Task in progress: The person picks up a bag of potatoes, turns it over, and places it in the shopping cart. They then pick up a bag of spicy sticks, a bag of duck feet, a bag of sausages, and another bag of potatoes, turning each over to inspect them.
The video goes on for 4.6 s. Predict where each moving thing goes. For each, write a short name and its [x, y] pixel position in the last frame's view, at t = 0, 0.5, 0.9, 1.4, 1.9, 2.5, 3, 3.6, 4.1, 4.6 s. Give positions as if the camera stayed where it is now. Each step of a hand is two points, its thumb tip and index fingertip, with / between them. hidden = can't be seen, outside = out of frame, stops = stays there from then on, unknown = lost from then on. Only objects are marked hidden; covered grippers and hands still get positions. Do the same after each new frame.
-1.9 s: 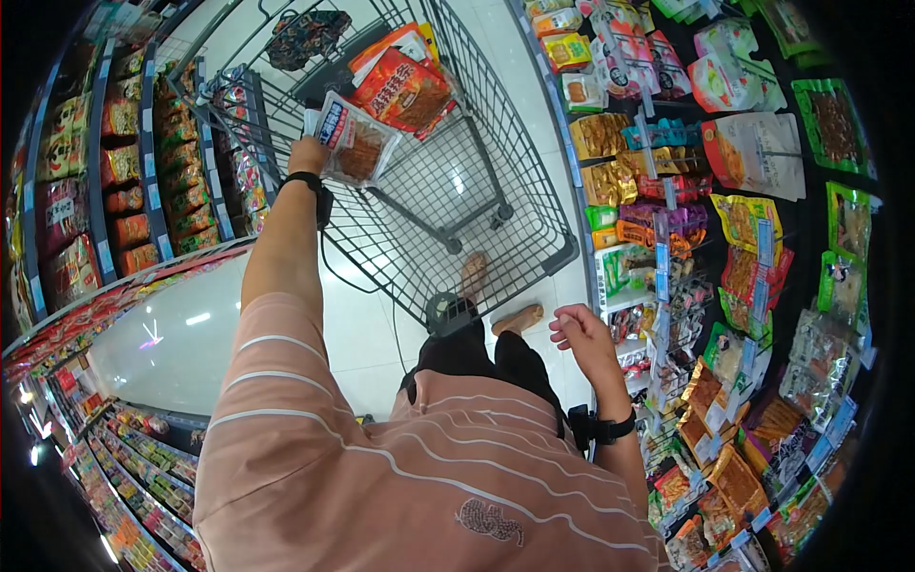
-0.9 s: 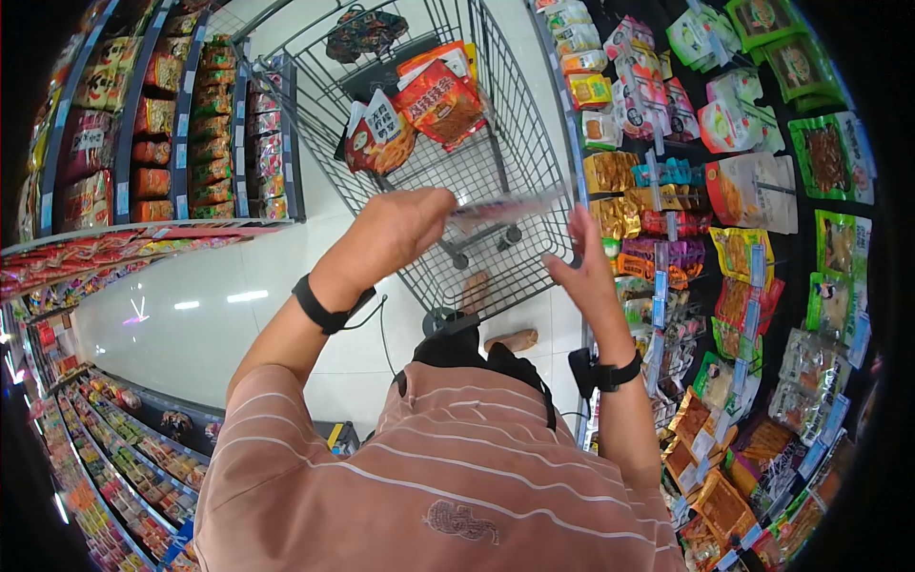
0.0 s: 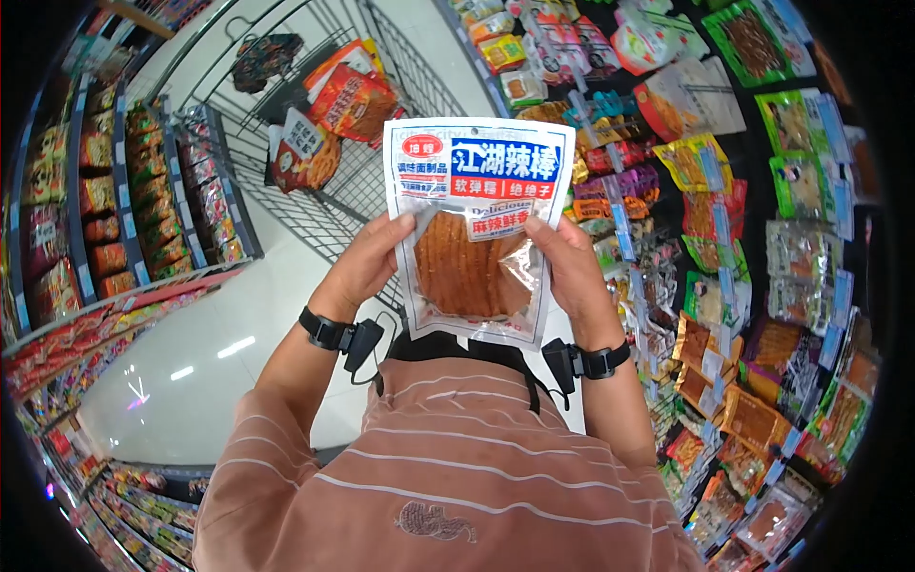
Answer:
white and blue bag of spicy sticks: [475, 229] [576, 292] [712, 396] [750, 493] [756, 512] [764, 535] [773, 555] hidden [755, 565] [755, 557]
left hand: [407, 213]/[431, 204] [521, 296]/[529, 263] [690, 415]/[701, 374] [707, 511]/[727, 483] [715, 531]/[739, 501] [726, 557]/[744, 530] [744, 568]/[786, 514] [762, 566]/[768, 553] [751, 541]/[748, 544] [745, 539]/[745, 538]
right hand: [533, 220]/[516, 206] [645, 314]/[628, 282] [687, 448]/[681, 411] [716, 520]/[716, 497] [721, 534]/[730, 511] [732, 546]/[736, 527] outside/[738, 557] outside outside outside

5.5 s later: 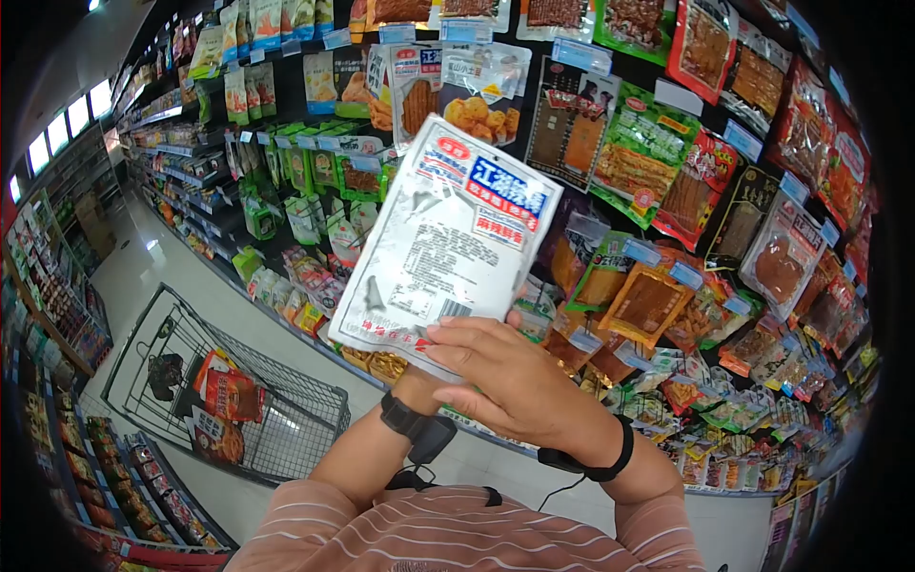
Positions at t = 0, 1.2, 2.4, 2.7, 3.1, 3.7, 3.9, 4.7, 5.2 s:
white and blue bag of spicy sticks: [448, 246] [377, 165] [399, 133] [413, 129] [409, 119] [413, 106] [413, 106] [421, 106] [425, 102]
left hand: [457, 285]/[502, 278] [344, 178]/[341, 167] [323, 71]/[335, 69] [367, 33]/[379, 34] [361, 24]/[374, 22] [367, 28]/[378, 24] [366, 30]/[378, 26] [381, 95]/[382, 83] [397, 121]/[399, 95]
right hand: [446, 398]/[437, 349] [401, 149]/[394, 158] [420, 111]/[415, 113] [429, 106]/[426, 108] [426, 98]/[421, 98] [431, 87]/[426, 91] [430, 87]/[427, 91] [440, 87]/[438, 90] [434, 111]/[440, 108]

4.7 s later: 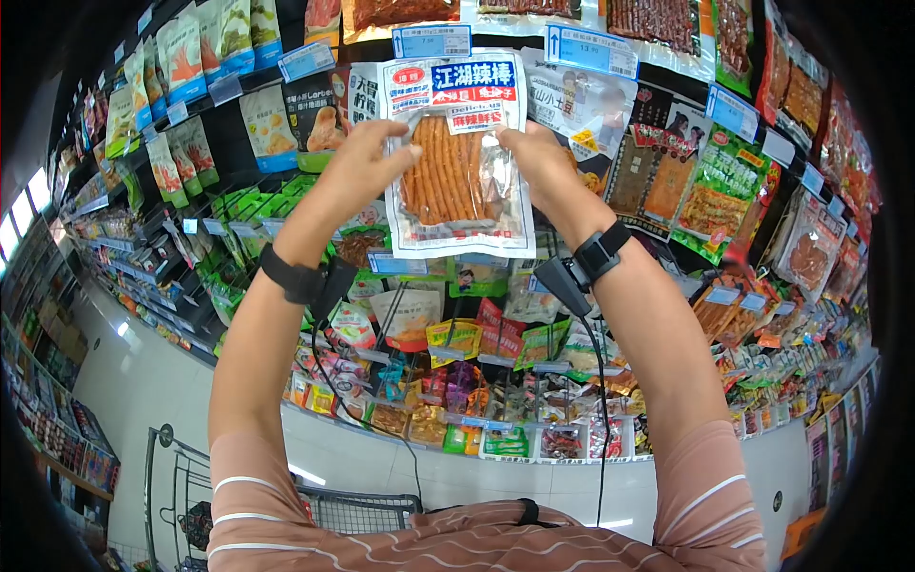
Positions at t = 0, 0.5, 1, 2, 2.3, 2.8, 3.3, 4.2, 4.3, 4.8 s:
gray wire shopping cart: [203, 515] [203, 515] [203, 515] [203, 515] [203, 515] [302, 571] [278, 565] [315, 550] stops
left hand: [414, 153]/[399, 127] [436, 189]/[425, 142] [444, 205]/[430, 170] [461, 507]/[443, 499] [466, 571]/outside outside outside [270, 569]/[266, 571] stops
right hand: [498, 129]/[488, 130] [494, 166]/[491, 156] [503, 208]/[504, 186] [532, 456]/[519, 461] [507, 514]/[498, 518] [424, 423]/[409, 414] [313, 402]/[314, 396] [377, 539]/[380, 542] [383, 537]/[385, 540] [422, 515]/[417, 498]

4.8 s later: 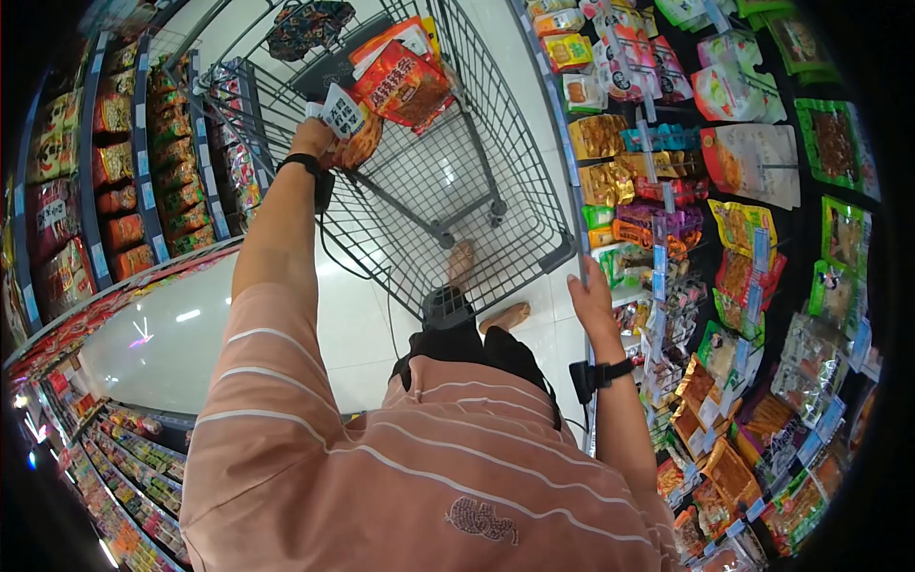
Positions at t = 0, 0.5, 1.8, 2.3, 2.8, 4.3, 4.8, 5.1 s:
red and white bag of duck feet: [350, 126] [353, 125] [407, 45] [432, 73] [468, 26] [800, 88] [816, 97] [837, 118]
gray wire shopping cart: [417, 160] [423, 156] [479, 31] outside outside stops
left hand: [332, 132]/[320, 128] [337, 134]/[324, 127] [389, 45]/[382, 46] [425, 50]/[419, 50] [473, 5]/[468, 4] [811, 85]/[796, 71] unknown
right hand: [572, 276]/[587, 256] [560, 245]/[560, 251] [582, 156]/[576, 162] [580, 115]/[579, 123] [600, 109]/[594, 117] unknown

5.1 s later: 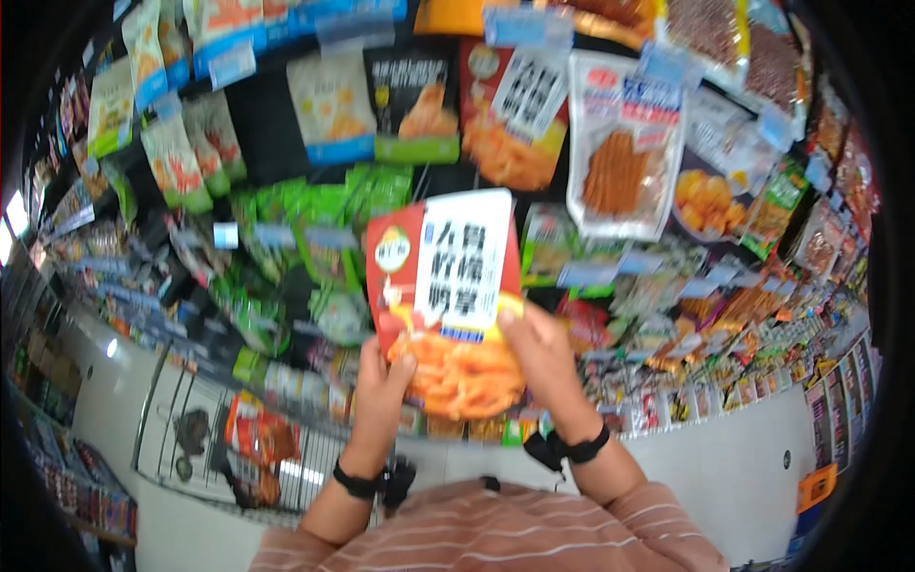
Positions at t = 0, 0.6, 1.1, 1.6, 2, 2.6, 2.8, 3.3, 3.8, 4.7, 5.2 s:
red and white bag of duck feet: [449, 303] [416, 311] [426, 290] [513, 258] [516, 240] [466, 223] [463, 219] [486, 191] [512, 155] [505, 137] [497, 126]
left hand: [408, 359]/[397, 326] [413, 365]/[441, 317] [441, 337]/[467, 316] [416, 239]/[416, 221] [460, 214]/[476, 207] [418, 185]/[428, 165] [415, 173]/[422, 152] [445, 149]/[442, 117] [467, 115]/[465, 80] [466, 104]/[465, 85] [465, 93]/[463, 80]
right hand: [503, 315]/[489, 301] [463, 382]/[451, 323] [443, 381]/[433, 336] [570, 245]/[541, 236] [577, 193]/[553, 190] [594, 56]/[572, 48] [606, 48]/[580, 36] [624, 27]/[590, 7] [626, 19]/[589, 3] [623, 40]/[588, 27] [619, 130]/[591, 126]

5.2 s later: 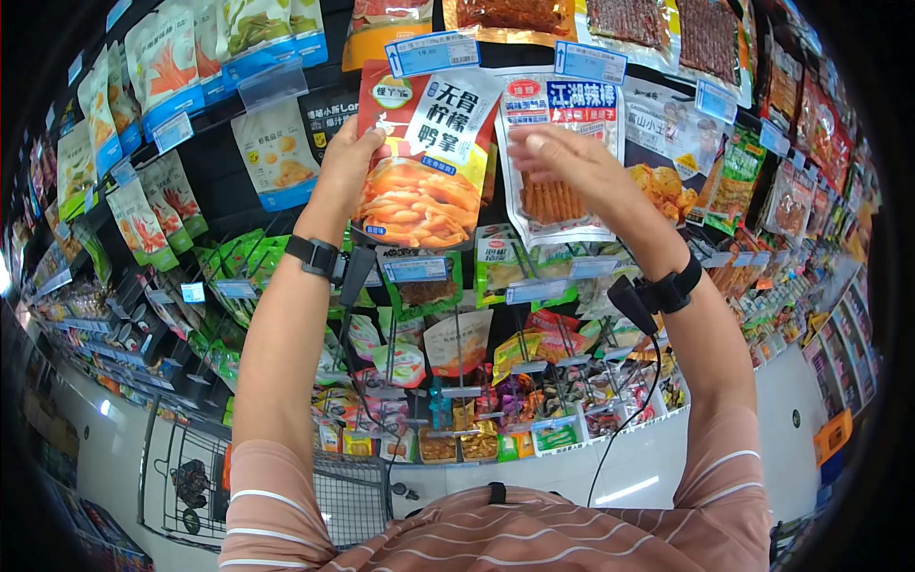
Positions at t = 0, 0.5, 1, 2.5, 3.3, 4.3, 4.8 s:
black and green snack pouch: hidden hidden hidden [249, 533] [248, 517] [221, 481] [349, 406]
left hand: [388, 128]/[387, 114] [392, 129]/[392, 121] [309, 230]/[304, 214] [260, 528]/[258, 533] [257, 528]/[250, 532] [162, 479]/[163, 470] [240, 407]/[233, 381]
right hand: [535, 139]/[512, 139] [513, 222]/[501, 212] [510, 362]/[485, 360] [390, 477]/[392, 484] [400, 495]/[397, 496] [275, 519]/[247, 471] [392, 415]/[377, 416]

